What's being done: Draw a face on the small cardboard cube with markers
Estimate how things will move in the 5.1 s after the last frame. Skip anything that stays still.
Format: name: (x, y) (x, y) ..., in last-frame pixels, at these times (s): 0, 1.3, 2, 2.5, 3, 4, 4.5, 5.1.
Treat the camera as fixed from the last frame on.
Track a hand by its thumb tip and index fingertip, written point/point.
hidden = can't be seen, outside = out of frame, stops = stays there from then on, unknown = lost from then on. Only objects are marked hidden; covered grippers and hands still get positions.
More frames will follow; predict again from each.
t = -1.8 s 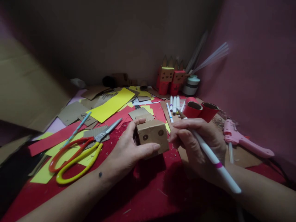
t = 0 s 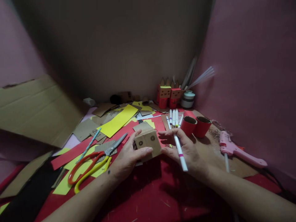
small cardboard cube with drawn face: (148, 145) (150, 140) (152, 142) (152, 142) (152, 141) (153, 143) (154, 143) (152, 141)
white marker with magenta band: (179, 150) (198, 153) (199, 172) (196, 176) (195, 179) (193, 156) (188, 150) (210, 136)
left hand: (154, 145)/(146, 131) (153, 145)/(146, 129) (155, 147)/(147, 130) (155, 148)/(146, 129) (155, 147)/(147, 129) (157, 149)/(150, 132) (160, 152)/(149, 131) (157, 149)/(144, 128)
right hand: (161, 147)/(165, 138) (167, 145)/(166, 147) (167, 158)/(166, 167) (162, 169)/(164, 175) (165, 162)/(160, 169) (172, 142)/(169, 142) (168, 140)/(170, 136) (188, 120)/(195, 118)

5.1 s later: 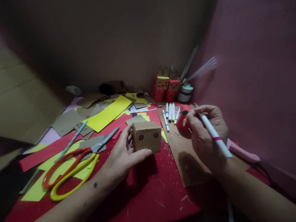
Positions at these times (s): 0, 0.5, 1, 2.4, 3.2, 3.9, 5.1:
small cardboard cube with drawn face: (147, 138) (139, 131) (142, 132) (151, 138) stops
white marker with magenta band: (213, 133) (198, 147) (205, 147) (195, 165) (196, 165) (195, 169) (194, 169)
left hand: (152, 147)/(138, 123) (145, 137)/(133, 118) (148, 141)/(134, 120) (154, 148)/(136, 121) (155, 152)/(144, 125) stops
right hand: (189, 114)/(197, 113) (174, 132)/(172, 133) (176, 130)/(180, 131) (163, 155)/(167, 153) (165, 155)/(166, 152) (164, 157)/(164, 155) (162, 155)/(165, 153)

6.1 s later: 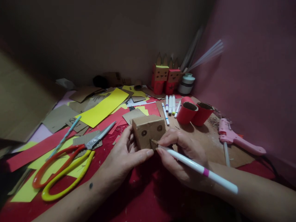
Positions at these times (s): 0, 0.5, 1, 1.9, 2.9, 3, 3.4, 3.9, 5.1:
white marker with magenta band: (195, 165) (196, 164) (200, 161) (195, 164) (196, 164) (197, 164) (202, 158) (201, 157) (198, 164)
right hand: (160, 151)/(162, 149) (161, 147)/(164, 149) (165, 143)/(168, 144) (160, 149)/(164, 149) (161, 149)/(166, 152) (162, 149)/(166, 151) (165, 142)/(170, 145) (166, 142)/(170, 143) (162, 149)/(166, 150)

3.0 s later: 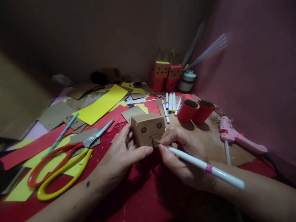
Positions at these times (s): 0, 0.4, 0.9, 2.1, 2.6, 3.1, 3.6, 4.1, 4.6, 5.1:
white marker with magenta band: (198, 163) (205, 156) (203, 156) (200, 163) (205, 156) (204, 158) (203, 161) (205, 159) (206, 156) (208, 158)
right hand: (161, 147)/(166, 150) (166, 141)/(171, 143) (166, 140)/(170, 142) (162, 148)/(167, 149) (166, 140)/(170, 142) (165, 141)/(170, 142) (163, 146)/(168, 146) (165, 145)/(170, 146) (168, 139)/(171, 142) (168, 141)/(172, 142)

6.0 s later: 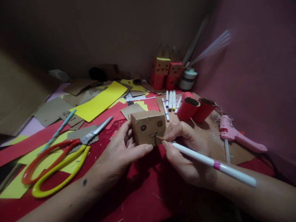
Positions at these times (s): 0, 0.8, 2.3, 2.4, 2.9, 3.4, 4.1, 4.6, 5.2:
white marker with magenta band: (206, 160) (201, 160) (204, 159) (205, 159) (198, 158) (198, 158) (204, 158) (198, 158) (203, 157)
right hand: (165, 143)/(169, 145) (161, 147)/(166, 147) (164, 143)/(169, 147) (165, 143)/(169, 146) (159, 146)/(165, 145) (159, 146)/(165, 146) (163, 144)/(169, 145) (160, 145)/(165, 146) (164, 141)/(169, 143)

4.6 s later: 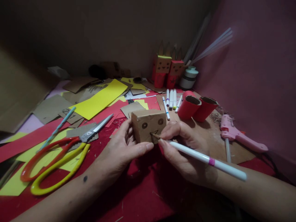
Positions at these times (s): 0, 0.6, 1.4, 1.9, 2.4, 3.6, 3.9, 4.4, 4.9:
white marker with magenta band: (199, 156) (205, 155) (200, 155) (203, 155) (207, 154) (208, 156) (207, 155) (203, 158) (200, 157)
right hand: (160, 143)/(166, 144) (165, 139)/(170, 141) (161, 142)/(166, 142) (163, 141)/(168, 142) (166, 137)/(172, 140) (165, 141)/(171, 142) (165, 137)/(171, 139) (163, 141)/(168, 142) (161, 142)/(165, 142)

